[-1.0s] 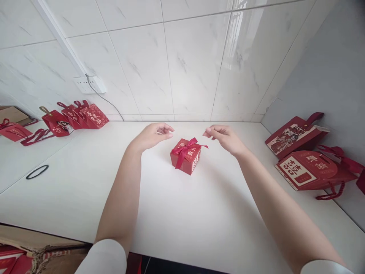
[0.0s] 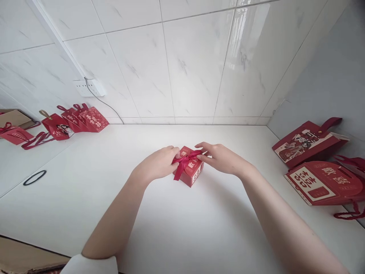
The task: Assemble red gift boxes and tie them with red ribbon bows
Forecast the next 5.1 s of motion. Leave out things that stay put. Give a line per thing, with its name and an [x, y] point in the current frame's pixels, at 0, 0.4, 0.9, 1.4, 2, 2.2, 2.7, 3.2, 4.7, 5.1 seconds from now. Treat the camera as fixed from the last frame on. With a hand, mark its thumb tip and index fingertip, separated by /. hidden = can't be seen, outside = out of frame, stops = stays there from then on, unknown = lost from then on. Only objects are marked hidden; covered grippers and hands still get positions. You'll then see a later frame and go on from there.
small red gift box with ribbon bow: [188, 166] [189, 180] [189, 179] [189, 179] [189, 179] [189, 180] [189, 179] [189, 181] [188, 181] [186, 181]
left hand: [179, 161]/[177, 164] [180, 164]/[182, 168] [179, 165]/[186, 170] [189, 171]/[188, 175] [188, 174]/[189, 176] [189, 173]/[189, 176] [189, 173]/[189, 176] [189, 174]/[190, 176] [180, 166]/[179, 173] [183, 167]/[181, 172]
right hand: [200, 155]/[196, 148] [201, 160]/[203, 167] [203, 168]/[207, 174] [199, 160]/[205, 168] [200, 155]/[198, 160] [198, 168]/[197, 169] [195, 163]/[202, 169] [190, 158]/[190, 164] [188, 181]/[178, 177] [200, 179]/[193, 187]

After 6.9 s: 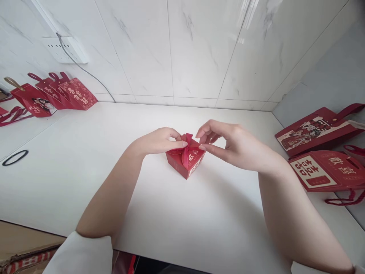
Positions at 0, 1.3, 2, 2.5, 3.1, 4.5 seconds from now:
small red gift box with ribbon bow: [186, 156] [188, 152] [186, 153] [182, 152] [181, 153] [176, 157]
left hand: [189, 144]/[184, 149] [183, 151]/[177, 152] [183, 135]/[178, 139] [185, 142]/[173, 139] [175, 130]/[179, 118] [180, 145]/[178, 151]
right hand: [206, 147]/[198, 145] [186, 187]/[177, 166] [198, 158]/[198, 168] [196, 141]/[193, 137] [200, 137]/[200, 144] [193, 156]/[200, 168]

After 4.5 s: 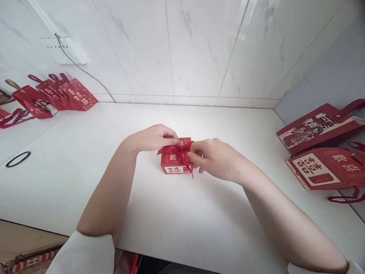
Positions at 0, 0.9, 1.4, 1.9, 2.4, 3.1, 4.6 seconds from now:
small red gift box with ribbon bow: [176, 156] [176, 156] [177, 156] [178, 156] [179, 157] [179, 157] [188, 158]
left hand: [180, 144]/[178, 151] [177, 150]/[178, 152] [177, 150]/[179, 153] [178, 151]/[179, 152] [173, 142]/[176, 142] [177, 143]/[171, 147] [176, 154]/[170, 159]
right hand: [193, 155]/[201, 167] [192, 166]/[197, 175] [197, 168]/[199, 176] [198, 170]/[206, 177] [204, 151]/[208, 157] [195, 145]/[191, 145] [198, 145]/[204, 151]

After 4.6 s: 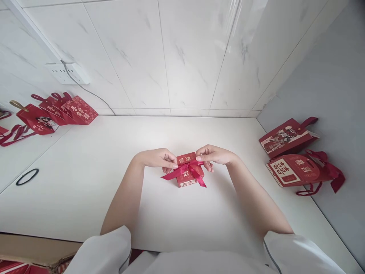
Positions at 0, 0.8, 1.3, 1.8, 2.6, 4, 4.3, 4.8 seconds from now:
small red gift box with ribbon bow: [189, 170] [187, 164] [188, 165] [187, 163] [189, 160] [186, 159] [186, 160] [185, 157]
left hand: [179, 168]/[174, 172] [184, 157]/[180, 159] [183, 158]/[174, 164] [179, 159]/[172, 163] [183, 153]/[176, 160] [188, 156]/[182, 156] [188, 155]/[183, 156] [184, 147]/[174, 155]
right hand: [196, 159]/[201, 163] [200, 163]/[202, 165] [200, 161]/[204, 169] [200, 160]/[204, 168] [199, 151]/[206, 160] [189, 138]/[190, 152] [196, 137]/[194, 139] [165, 180]/[172, 181]

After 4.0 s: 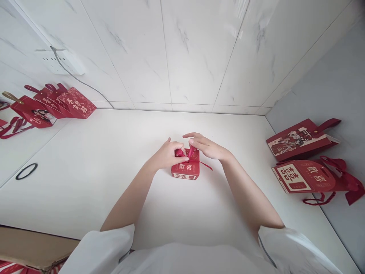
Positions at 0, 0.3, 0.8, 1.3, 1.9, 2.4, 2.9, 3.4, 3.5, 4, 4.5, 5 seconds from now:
small red gift box with ribbon bow: [185, 164] [185, 164] [184, 162] [184, 161] [179, 167] stops
left hand: [188, 159]/[182, 158] [189, 158]/[183, 158] [184, 150]/[173, 158] [183, 147]/[173, 157] [183, 161]/[173, 156] [180, 150]/[180, 149] [182, 162]/[181, 163] [182, 163]/[181, 165] [182, 164]/[181, 165] [171, 150]/[172, 152] [175, 160]/[171, 160] [182, 160]/[170, 159]
right hand: [190, 140]/[190, 154] [198, 139]/[196, 141] [162, 186]/[170, 186] [169, 176]/[170, 169] [202, 191]/[192, 190] [207, 178]/[216, 183] [194, 162]/[196, 161] [190, 150]/[192, 155] [189, 151]/[193, 155] [196, 149]/[192, 151] [191, 159]/[188, 160] [186, 152]/[191, 157]

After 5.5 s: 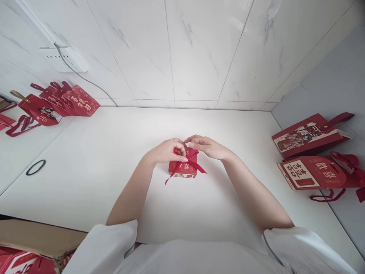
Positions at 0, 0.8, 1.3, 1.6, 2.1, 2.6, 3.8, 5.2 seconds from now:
small red gift box with ribbon bow: [183, 163] [183, 164] [183, 164] [181, 164] [177, 157] stops
left hand: [188, 160]/[185, 159] [184, 156]/[182, 156] [184, 157]/[181, 155] [177, 153]/[176, 152] [170, 140]/[171, 139] [203, 168]/[194, 184] [202, 181]/[195, 196] [209, 188]/[193, 202]
right hand: [190, 143]/[191, 153] [200, 161]/[191, 148] [197, 152]/[192, 151] [198, 151]/[194, 150] [203, 136]/[199, 139] [208, 175]/[213, 178] [206, 186]/[209, 185] [206, 194]/[219, 191]

